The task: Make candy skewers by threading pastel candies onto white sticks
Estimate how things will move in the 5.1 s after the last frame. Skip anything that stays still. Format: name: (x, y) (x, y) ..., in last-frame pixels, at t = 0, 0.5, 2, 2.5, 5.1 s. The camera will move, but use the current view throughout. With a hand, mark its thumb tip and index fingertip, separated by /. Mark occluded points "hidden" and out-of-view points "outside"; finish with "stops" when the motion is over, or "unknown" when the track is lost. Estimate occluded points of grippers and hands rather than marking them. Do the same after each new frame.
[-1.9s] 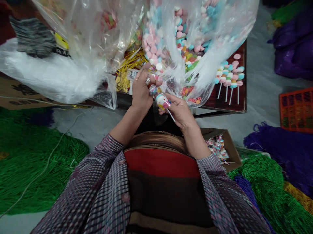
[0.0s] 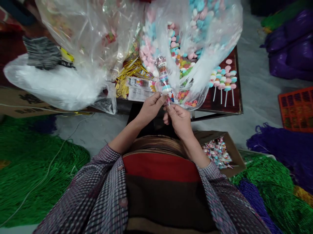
candy skewer in printed clear wrapper: (164, 79) (163, 80) (172, 91) (162, 83) hidden
gray striped cloth: (43, 52) (43, 52) (43, 52) (43, 52) (56, 56)
left hand: (169, 94)/(164, 102) (161, 83)/(165, 88) (175, 103)/(170, 111) (156, 90)/(158, 99) (133, 88)/(137, 89)
right hand: (167, 105)/(163, 110) (167, 102)/(164, 109) (169, 87)/(165, 84) (160, 82)/(162, 78) (69, 58)/(47, 43)

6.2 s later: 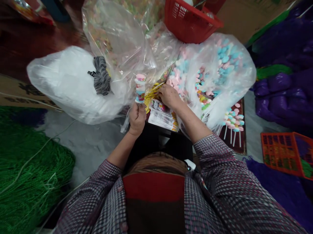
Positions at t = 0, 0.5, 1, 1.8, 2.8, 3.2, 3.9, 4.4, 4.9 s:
candy skewer in printed clear wrapper: (140, 89) (142, 87) (151, 84) (156, 70) (179, 101) (184, 103) (188, 112) (184, 104) (183, 104)
gold twist tie: hidden hidden (166, 98) (164, 87) (169, 109) (172, 109) (177, 123) (176, 116) (178, 118)
left hand: (142, 104)/(144, 109) (143, 102)/(145, 107) (152, 97)/(150, 105) (158, 84)/(160, 91) (174, 108)/(173, 115) (175, 108)/(173, 118) (179, 119)/(178, 131) (175, 111)/(172, 118) (180, 113)/(186, 115)
right hand: (160, 93)/(157, 95) (165, 92)/(165, 94) (170, 92)/(171, 94) (171, 92)/(166, 92) (180, 112)/(176, 116) (180, 116)/(178, 119) (179, 120)/(177, 124) (178, 114)/(175, 118) (179, 115)/(178, 118)

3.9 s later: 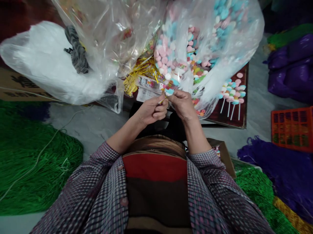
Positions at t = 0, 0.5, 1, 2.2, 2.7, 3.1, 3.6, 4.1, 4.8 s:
candy skewer in printed clear wrapper: (174, 82) (169, 75) (164, 70) (181, 131) (204, 144) (225, 158) hidden hidden hidden
gold twist tie: (163, 96) (162, 90) (163, 91) hidden hidden hidden hidden hidden hidden
printed clear wrapper: hidden hidden hidden (151, 83) (151, 83) (151, 83) (151, 83) (153, 80) (168, 96)
left hand: (165, 92)/(163, 103) (161, 84)/(160, 93) (159, 80)/(168, 82) (176, 122)/(184, 123) (192, 132)/(204, 129) (157, 81)/(160, 79) (161, 79)/(159, 79) (153, 73)/(148, 76) (178, 93)/(165, 99)
right hand: (165, 93)/(165, 99) (164, 87)/(163, 92) (164, 86)/(163, 91) (179, 108)/(179, 113) (202, 121)/(204, 117) (229, 145)/(227, 143) (221, 146)/(217, 143) (207, 117)/(203, 114) (186, 90)/(184, 100)

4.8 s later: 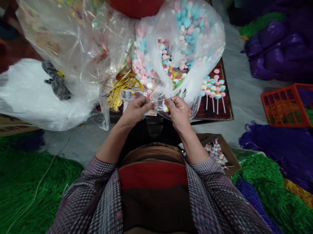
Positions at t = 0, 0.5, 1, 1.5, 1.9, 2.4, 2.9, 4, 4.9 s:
printed clear wrapper: (156, 103) (158, 108) (162, 109) (150, 103) (146, 99) (144, 97) (147, 100) (156, 96) (146, 86)
pastel candy skewer: (222, 88) (222, 88) (222, 88) (222, 88) (232, 85) (194, 104) (186, 109) (178, 111) (160, 99)
left hand: (157, 103)/(149, 109) (164, 107)/(158, 111) (169, 109)/(163, 112) (160, 102)/(157, 105) (156, 97)/(151, 100) (150, 98)/(146, 100) (150, 101)/(149, 105) (160, 105)/(169, 99) (169, 96)/(171, 100)
right hand: (165, 98)/(167, 107) (171, 102)/(170, 110) (181, 102)/(181, 116) (223, 100)/(220, 99) (231, 98)/(225, 99) (201, 114)/(199, 114) (201, 114)/(198, 113) (188, 119)/(186, 118) (171, 117)/(167, 117)

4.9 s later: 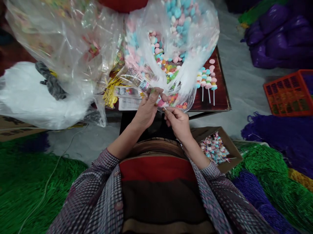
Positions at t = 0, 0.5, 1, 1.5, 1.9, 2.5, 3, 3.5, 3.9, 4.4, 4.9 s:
printed clear wrapper: (140, 82) (140, 70) (141, 81) (140, 83) (144, 85) (155, 77) (154, 79) (152, 80) (155, 79) (153, 81) (159, 83)
pastel candy skewer: (152, 93) (146, 80) (145, 90) (141, 87) (144, 89) (154, 80) (154, 82) (152, 83) (154, 80) (153, 84) (159, 84)
left hand: (159, 88)/(162, 92) (166, 102)/(164, 99) (154, 87)/(158, 90) (139, 75)/(147, 81) (147, 86)/(154, 88) (157, 98)/(154, 98) (156, 97)/(153, 97) (153, 99)/(153, 100) (158, 99)/(153, 98) (155, 102)/(154, 104) (148, 91)/(151, 93)
right hand: (165, 110)/(162, 110) (163, 111)/(158, 114) (158, 112)/(155, 113) (158, 115)/(154, 119) (155, 112)/(150, 113) (160, 108)/(157, 106) (159, 109)/(157, 104) (159, 107)/(157, 103) (159, 104)/(155, 109) (158, 105)/(155, 110) (162, 104)/(158, 110)

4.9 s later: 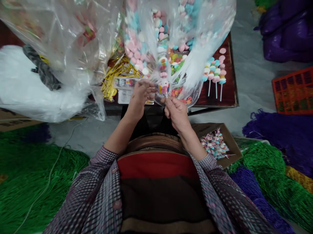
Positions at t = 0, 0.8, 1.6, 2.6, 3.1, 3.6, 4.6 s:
printed clear wrapper: (163, 73) (147, 90) (148, 94) (150, 99) (149, 101) (150, 103) (155, 86)
pastel candy skewer: (163, 74) (147, 90) (148, 94) (149, 98) (149, 100) (150, 102) (155, 85)
left hand: (150, 83)/(153, 85) (145, 77)/(153, 79) (141, 70)/(146, 74) (146, 76)/(149, 77) (143, 78)/(147, 74) (148, 78)/(153, 79) (151, 78)/(158, 82)
right hand: (165, 98)/(160, 104) (162, 104)/(160, 95) (160, 111)/(156, 107) (155, 108)/(157, 105) (155, 112)/(157, 118) (153, 113)/(152, 118) (160, 112)/(156, 117)

